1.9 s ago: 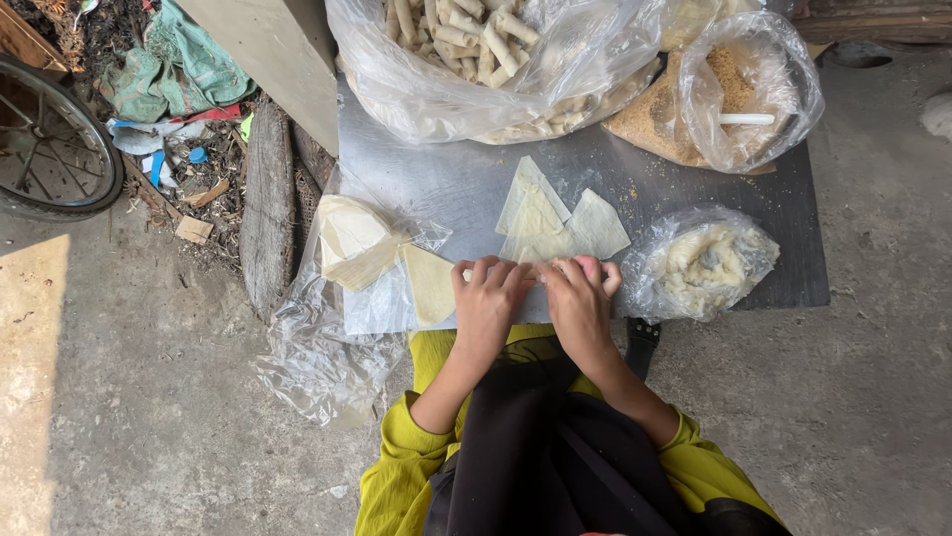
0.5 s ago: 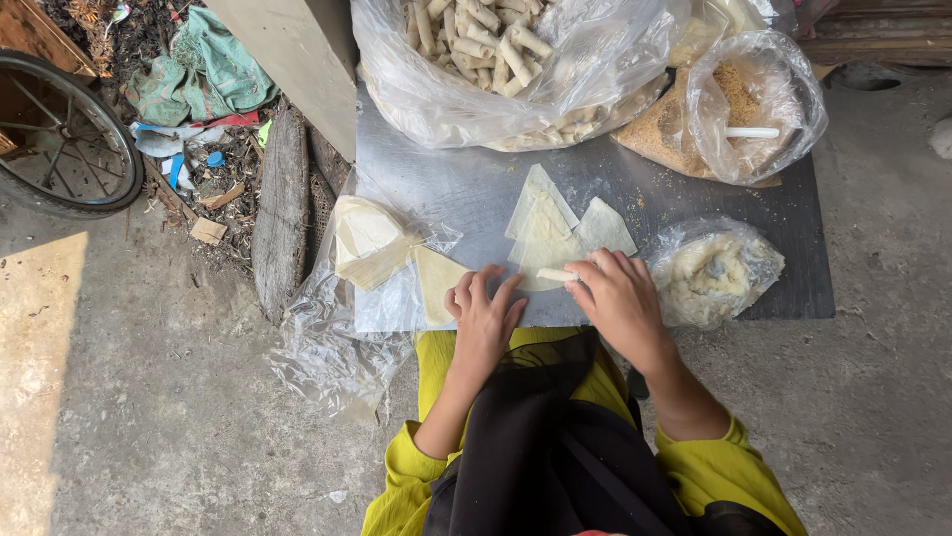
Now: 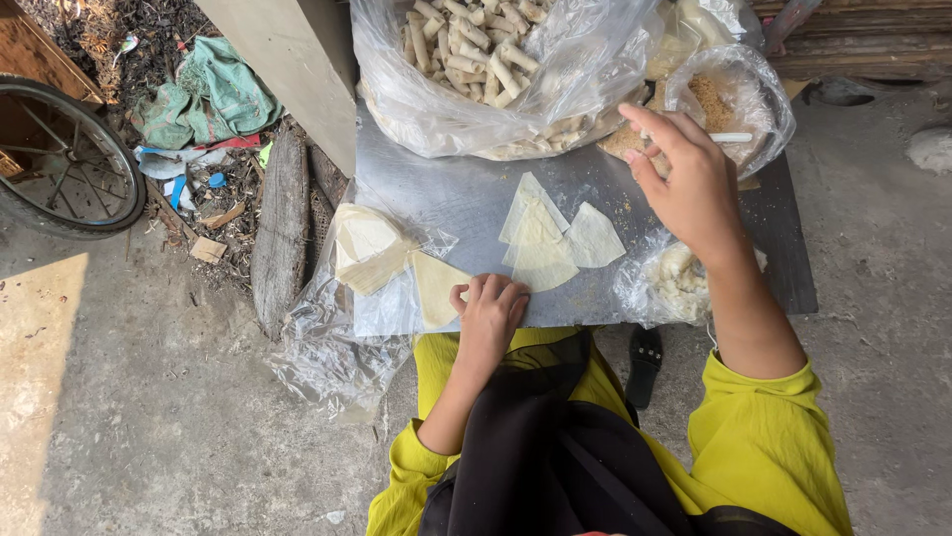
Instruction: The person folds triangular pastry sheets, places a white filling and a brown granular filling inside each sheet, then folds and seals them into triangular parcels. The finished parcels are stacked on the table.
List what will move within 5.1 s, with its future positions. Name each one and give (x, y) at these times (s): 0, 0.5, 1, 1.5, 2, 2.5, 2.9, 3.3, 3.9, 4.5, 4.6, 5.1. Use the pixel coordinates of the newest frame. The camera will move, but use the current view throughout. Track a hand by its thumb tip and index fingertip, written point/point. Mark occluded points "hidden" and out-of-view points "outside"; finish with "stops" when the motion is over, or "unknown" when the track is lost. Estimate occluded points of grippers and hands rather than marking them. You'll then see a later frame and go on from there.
white plastic spoon: (729, 137) (713, 131) (700, 135) (708, 142) (711, 150) (741, 122) (607, 248) (563, 290) (719, 103) (739, 127) (746, 123) (596, 269)
triangular pastry sheet: (593, 237) (593, 237) (591, 221) (547, 274) (549, 279) (549, 278) (551, 274) (551, 273) (548, 278) (550, 276) stops
left hand: (523, 298)/(523, 287) (545, 258)/(554, 246) (560, 233)/(558, 229) (517, 302)/(519, 296) (524, 312)/(522, 305) (522, 310)/(520, 304) (527, 307)/(527, 301) (527, 306)/(528, 298) stops
right hand: (631, 158)/(626, 109) (720, 145)/(732, 118) (699, 140)/(705, 131) (732, 151)/(726, 143) (731, 149)/(730, 146) (775, 134)/(768, 133) (637, 250)/(630, 247) (599, 307)/(588, 297) (753, 113)/(748, 102) (766, 135)/(757, 132) (779, 138)/(767, 134) (628, 268)/(622, 262)

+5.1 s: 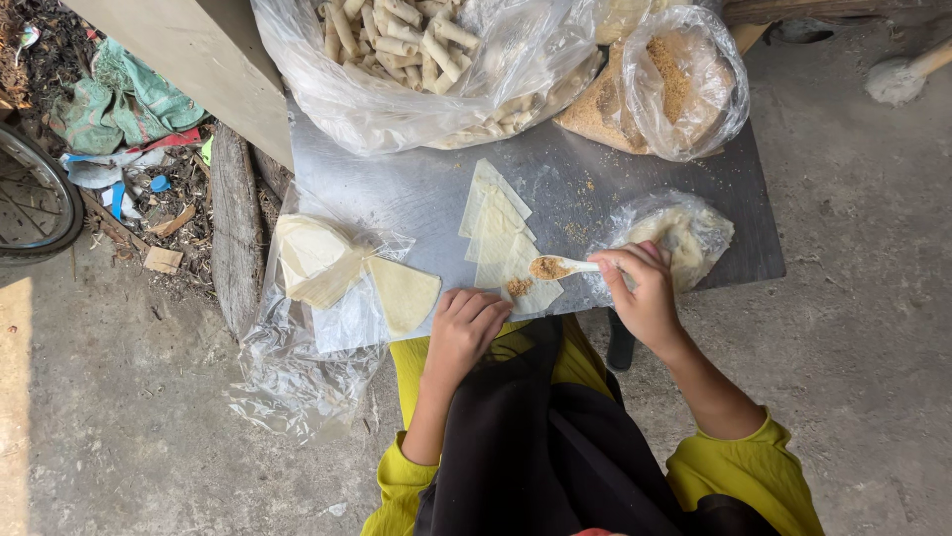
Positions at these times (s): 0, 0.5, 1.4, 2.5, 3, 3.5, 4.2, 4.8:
white plastic spoon: (567, 266) (550, 278) (688, 109) (703, 123) stops
left hand: (506, 313)/(506, 303) (512, 311)/(512, 301) (527, 313)/(532, 296) (522, 315)/(529, 297) (524, 306)/(522, 298) (518, 284)/(516, 276) (520, 286)/(521, 278) (520, 280)/(519, 267)
right hand: (599, 262)/(592, 256) (590, 285)/(578, 276) (728, 114)/(723, 106) (569, 304)/(560, 287) (541, 315)/(543, 283) (539, 283)/(539, 276) (537, 279)/(533, 270) (531, 286)/(533, 267)

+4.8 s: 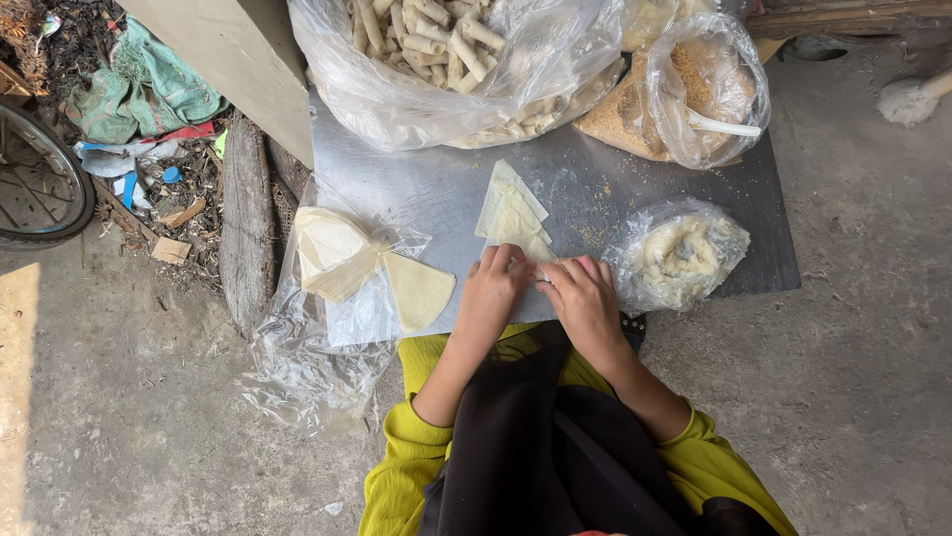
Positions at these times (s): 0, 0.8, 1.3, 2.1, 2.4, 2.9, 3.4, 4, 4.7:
white plastic spoon: (721, 127) (721, 127) (721, 127) (721, 127) (721, 127) (721, 127) (699, 128) (712, 117) (726, 105)
triangular pastry sheet: (535, 274) (540, 277) (541, 267) (547, 257) (536, 274) hidden hidden hidden hidden
triangular pastry sheet: (515, 229) (515, 229) (515, 229) (515, 229) (515, 229) (515, 229) (515, 229) (519, 267) (510, 279)
left hand: (529, 279)/(528, 267) (535, 282)/(530, 272) (533, 275)/(530, 261) (549, 278)/(540, 236) (530, 315)/(527, 282) (508, 298)/(509, 282) (506, 285)/(504, 279) (504, 289)/(500, 283) (491, 318)/(499, 305)
right hand: (540, 286)/(542, 267) (542, 284)/(544, 267) (544, 276)/(547, 259) (562, 260)/(567, 234) (548, 285)/(549, 267) (557, 149)/(565, 92) (711, 142)/(723, 117) (714, 105)/(712, 91) (766, 121)/(758, 114)

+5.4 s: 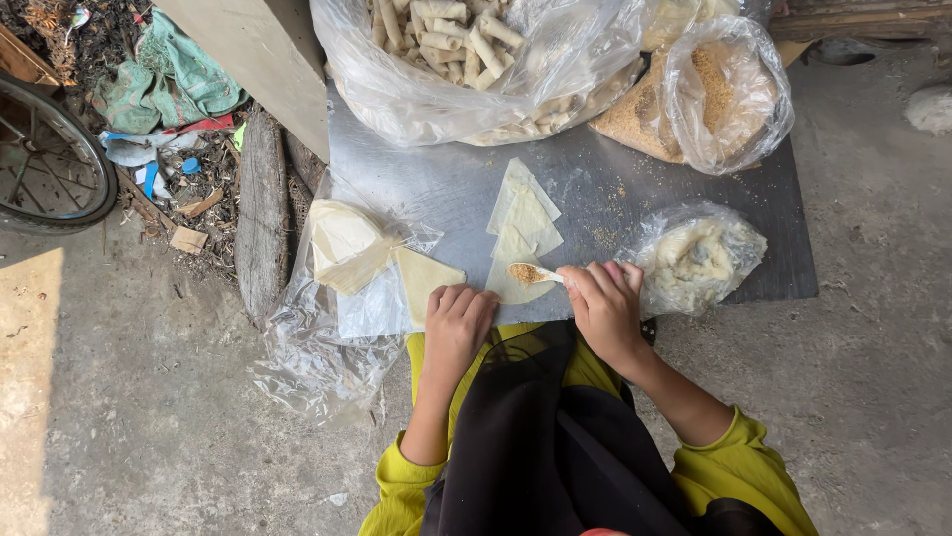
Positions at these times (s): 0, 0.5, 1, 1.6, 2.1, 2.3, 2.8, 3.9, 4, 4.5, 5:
white plastic spoon: (537, 274) (536, 277) (760, 135) (740, 142) stops
left hand: (493, 303)/(490, 295) (495, 303)/(494, 293) (505, 310)/(514, 288) (506, 312)/(513, 291) (507, 299)/(506, 290) (508, 283)/(506, 272) (511, 291)/(510, 276) (509, 282)/(509, 267) (507, 278)/(510, 266) (513, 293)/(514, 277) (512, 286)/(514, 271)
right hand: (567, 279)/(564, 270) (570, 284)/(568, 275) (798, 159)/(789, 151) (546, 295)/(552, 277) (520, 306)/(524, 278) (523, 281)/(523, 271) (529, 280)/(521, 268) (519, 277)/(518, 260) (519, 281)/(519, 260) (522, 296)/(524, 275) (523, 284)/(525, 270)

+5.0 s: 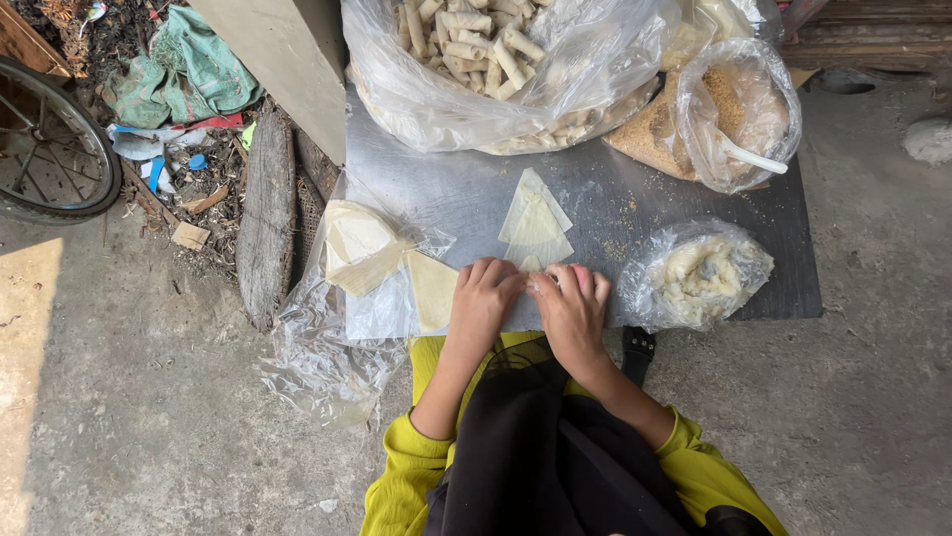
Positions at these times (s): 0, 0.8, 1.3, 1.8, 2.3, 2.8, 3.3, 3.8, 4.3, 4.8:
white plastic spoon: (750, 158) (750, 158) (750, 158) (750, 158) (750, 158) (750, 158) (750, 158) (750, 158) (741, 144) (748, 135)
triangular pastry sheet: (528, 277) (533, 280) (536, 257) (555, 272) hidden hidden hidden hidden hidden hidden
left hand: (520, 290)/(522, 275) (524, 285)/(523, 273) (534, 275)/(524, 239) (522, 289)/(521, 258) (525, 265)/(521, 257) (516, 260)/(520, 242) (519, 261)/(523, 242) (518, 277)/(529, 256) (520, 264)/(521, 254) (519, 259)/(517, 252)
right hand: (530, 288)/(534, 274) (539, 287)/(534, 271) (556, 272)/(560, 241) (570, 275)/(563, 259) (624, 217)/(621, 183) (491, 459)/(405, 403) (537, 463)/(444, 365) (623, 348)/(616, 232) (745, 161)/(762, 133) (732, 139)/(732, 118)

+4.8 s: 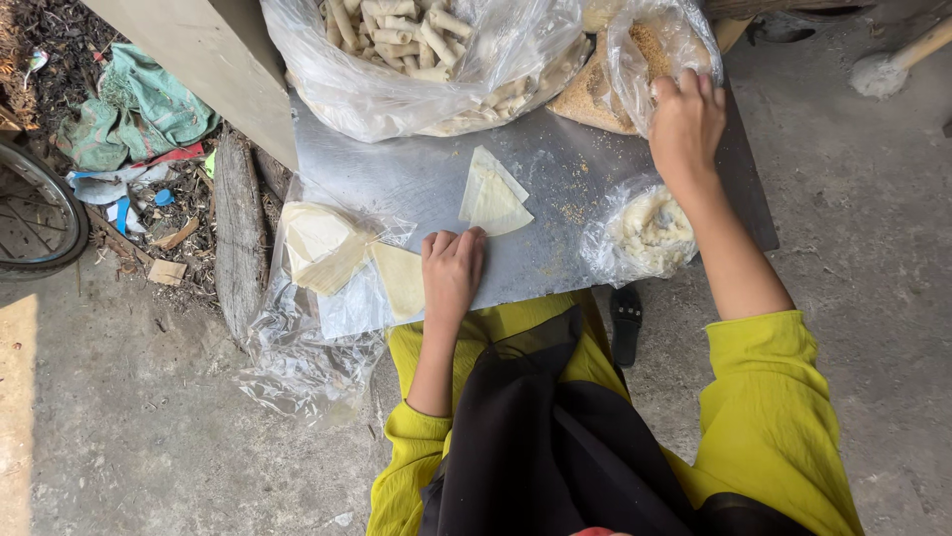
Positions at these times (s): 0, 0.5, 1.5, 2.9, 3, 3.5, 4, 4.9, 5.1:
white plastic spoon: (679, 95) (685, 86) (516, 253) (678, 112) stops
triangular pastry sheet: (492, 204) (491, 217) (501, 253) (503, 252) (506, 253) (497, 254) (496, 253) stops
left hand: (481, 241)/(478, 234) (477, 254)/(475, 245) (490, 285)/(486, 278) (493, 291)/(500, 265) (494, 291)/(500, 267) (495, 288)/(495, 272) (488, 263)/(488, 250) stops
right hand: (669, 103)/(665, 83) (713, 98)/(705, 91) (552, 261)/(541, 250) (552, 267)/(559, 243) (537, 286)/(542, 264) (512, 288)/(511, 259) (507, 256)/(508, 246) stops

